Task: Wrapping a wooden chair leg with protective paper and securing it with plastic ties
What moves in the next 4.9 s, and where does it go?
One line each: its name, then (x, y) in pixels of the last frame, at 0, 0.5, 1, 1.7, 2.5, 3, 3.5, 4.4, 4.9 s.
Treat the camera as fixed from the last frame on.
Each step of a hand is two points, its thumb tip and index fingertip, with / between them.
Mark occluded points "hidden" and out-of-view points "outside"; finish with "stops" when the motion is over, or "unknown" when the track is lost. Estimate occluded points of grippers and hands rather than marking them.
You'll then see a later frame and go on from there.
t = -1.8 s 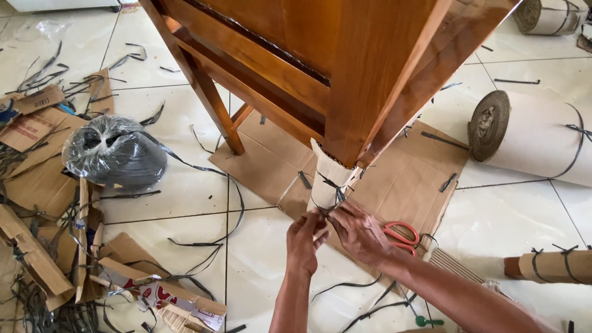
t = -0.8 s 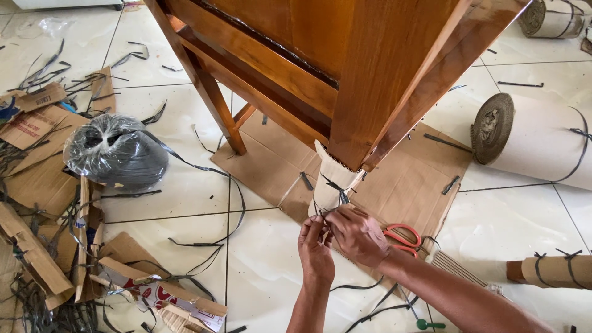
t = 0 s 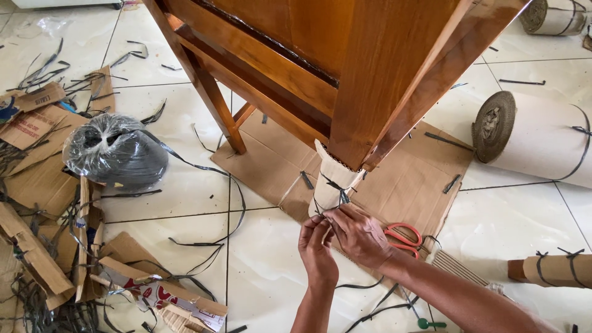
left hand: (322, 224)/(322, 219) (325, 224)/(324, 215) (316, 216)/(321, 217) (309, 210)/(311, 211) (309, 205)/(307, 207) (310, 202)/(310, 204) (310, 209)/(314, 211) (331, 224)/(335, 224) (332, 228)/(331, 220)
right hand: (330, 222)/(327, 214) (332, 222)/(329, 217) (338, 217)/(342, 214) (347, 218)/(343, 209) (341, 222)/(344, 221) (343, 226)/(346, 228) (348, 224)/(348, 219) (346, 223)/(343, 218) (334, 215)/(340, 218)

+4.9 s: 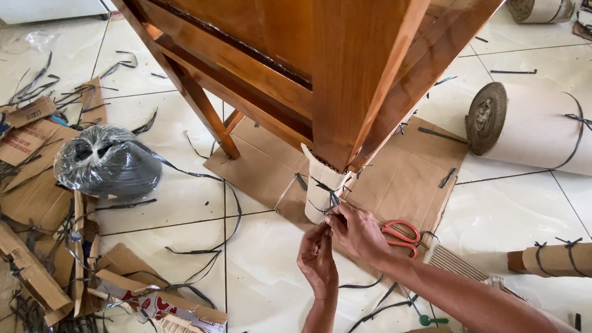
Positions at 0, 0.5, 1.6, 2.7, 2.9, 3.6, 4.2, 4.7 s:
left hand: (327, 232)/(326, 224) (320, 232)/(321, 223) (319, 220)/(316, 216) (317, 221)/(315, 217) (318, 221)/(320, 215) stops
right hand: (328, 219)/(335, 222) (327, 221)/(327, 217) (327, 218)/(328, 216) (324, 221)/(325, 215) (323, 223)/(326, 218) (329, 225)/(323, 216) (334, 216)/(336, 215) (328, 223)/(331, 220)

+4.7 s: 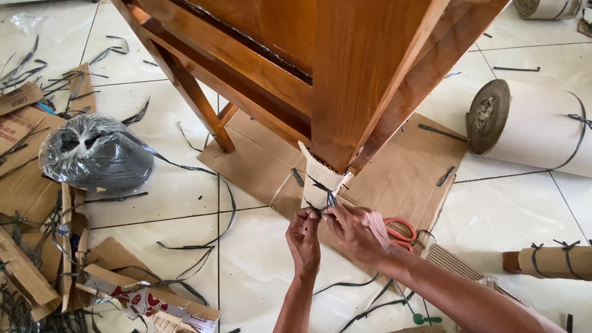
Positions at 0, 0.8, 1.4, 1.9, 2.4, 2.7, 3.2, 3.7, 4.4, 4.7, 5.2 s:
long black plastic tie: (345, 284) (345, 284) (345, 284) (345, 284) (345, 284) (345, 284) (353, 281) (374, 242) (365, 236) (373, 248) (370, 248)
left hand: (315, 214)/(318, 215) (317, 217)/(318, 215) (312, 215)/(314, 212) (316, 214)/(314, 213) (313, 211)/(314, 211) (315, 213)/(316, 211) (330, 233)/(329, 233) (364, 254)/(367, 242) (347, 239)/(356, 245) (357, 250)/(363, 256) (366, 250)/(373, 252)
right hand: (326, 220)/(329, 216) (334, 216)/(334, 212) (334, 210)/(336, 212) (332, 215)/(337, 211) (327, 219)/(342, 228) (337, 218)/(345, 225) (373, 257)/(375, 255) (373, 227)/(371, 223) (389, 230)/(390, 232) (391, 217)/(392, 222) (360, 229)/(357, 226)

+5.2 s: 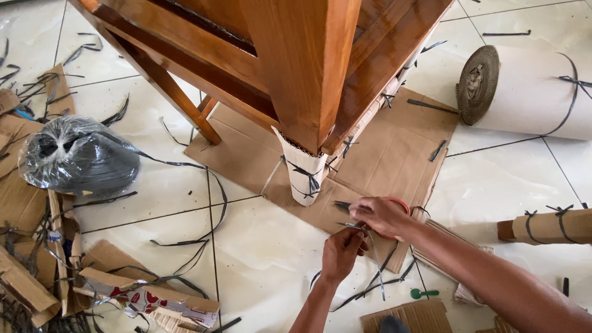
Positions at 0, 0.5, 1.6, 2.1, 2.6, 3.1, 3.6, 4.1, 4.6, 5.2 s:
long black plastic tie: (364, 233) (365, 242) (312, 251) (303, 260) (309, 260) (312, 259) (317, 260) (322, 250) (315, 256) (314, 257)
left hand: (360, 236)/(367, 237) (363, 243)/(367, 244) (328, 198)/(300, 182) (327, 199)/(303, 180) (330, 215)/(314, 189) (332, 212)/(312, 187) (334, 208)/(310, 182) (329, 214)/(311, 180) stops
right hand: (353, 214)/(350, 212) (354, 225)/(352, 225) (317, 212)/(317, 208) (311, 215)/(313, 211) (307, 212)/(312, 208) (311, 214)/(313, 205) (318, 218)/(319, 196) (352, 178)/(344, 181) (322, 195)/(319, 197) (326, 196)/(326, 185)

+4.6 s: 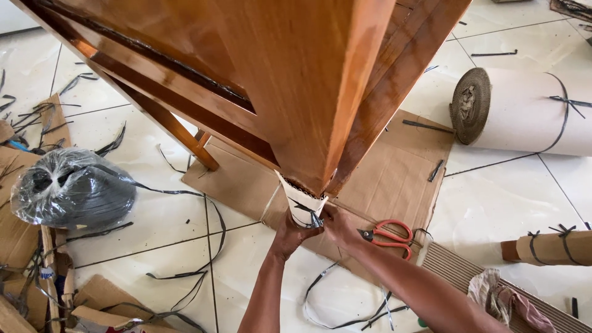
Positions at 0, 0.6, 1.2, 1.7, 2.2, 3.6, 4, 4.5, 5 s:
long black plastic tie: (316, 281) (316, 283) (316, 283) (317, 285) (318, 285) (311, 267) (320, 296) (323, 295) (322, 291)
left hand: (329, 235)/(310, 201) (329, 234)/(313, 202) (307, 226)/(306, 204) (299, 198)/(306, 199) (297, 199)/(302, 201) (308, 251)/(309, 254) (309, 248)/(314, 251) (310, 256)/(316, 251) (303, 242)/(310, 247)
right hand: (321, 216)/(317, 218) (326, 217)/(324, 206) (314, 229)/(316, 226) (302, 230)/(311, 220) (303, 230)/(311, 219) (323, 306)/(323, 305) (313, 258)/(311, 250) (306, 247)/(313, 249) (314, 258)/(317, 256)

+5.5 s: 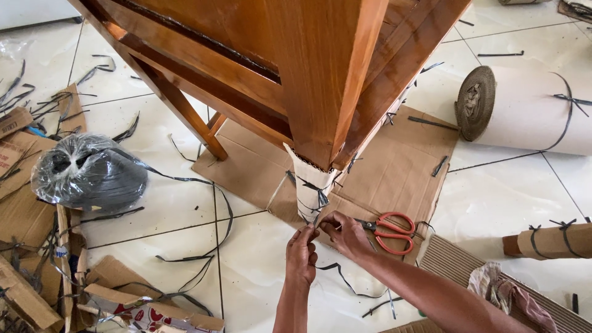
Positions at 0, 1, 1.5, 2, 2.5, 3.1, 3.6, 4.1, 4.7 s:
long black plastic tie: (333, 266) (333, 265) (331, 269) (331, 269) (331, 269) (334, 259) (324, 247) (313, 231) (318, 227)
left hand: (308, 226)/(313, 230) (312, 230)/(313, 234) (313, 230)/(314, 232) (306, 229)/(311, 230) (308, 229)/(312, 229) (302, 219)/(304, 229) (289, 205)/(290, 214) (286, 195)/(286, 207) (279, 208)/(290, 223)
right hand: (324, 227)/(325, 226) (313, 226)/(316, 226) (313, 224)/(313, 227) (325, 215)/(325, 218) (312, 222)/(314, 226) (320, 214)/(321, 221) (332, 218)/(329, 215) (321, 211)/(323, 215) (325, 213)/(328, 212)

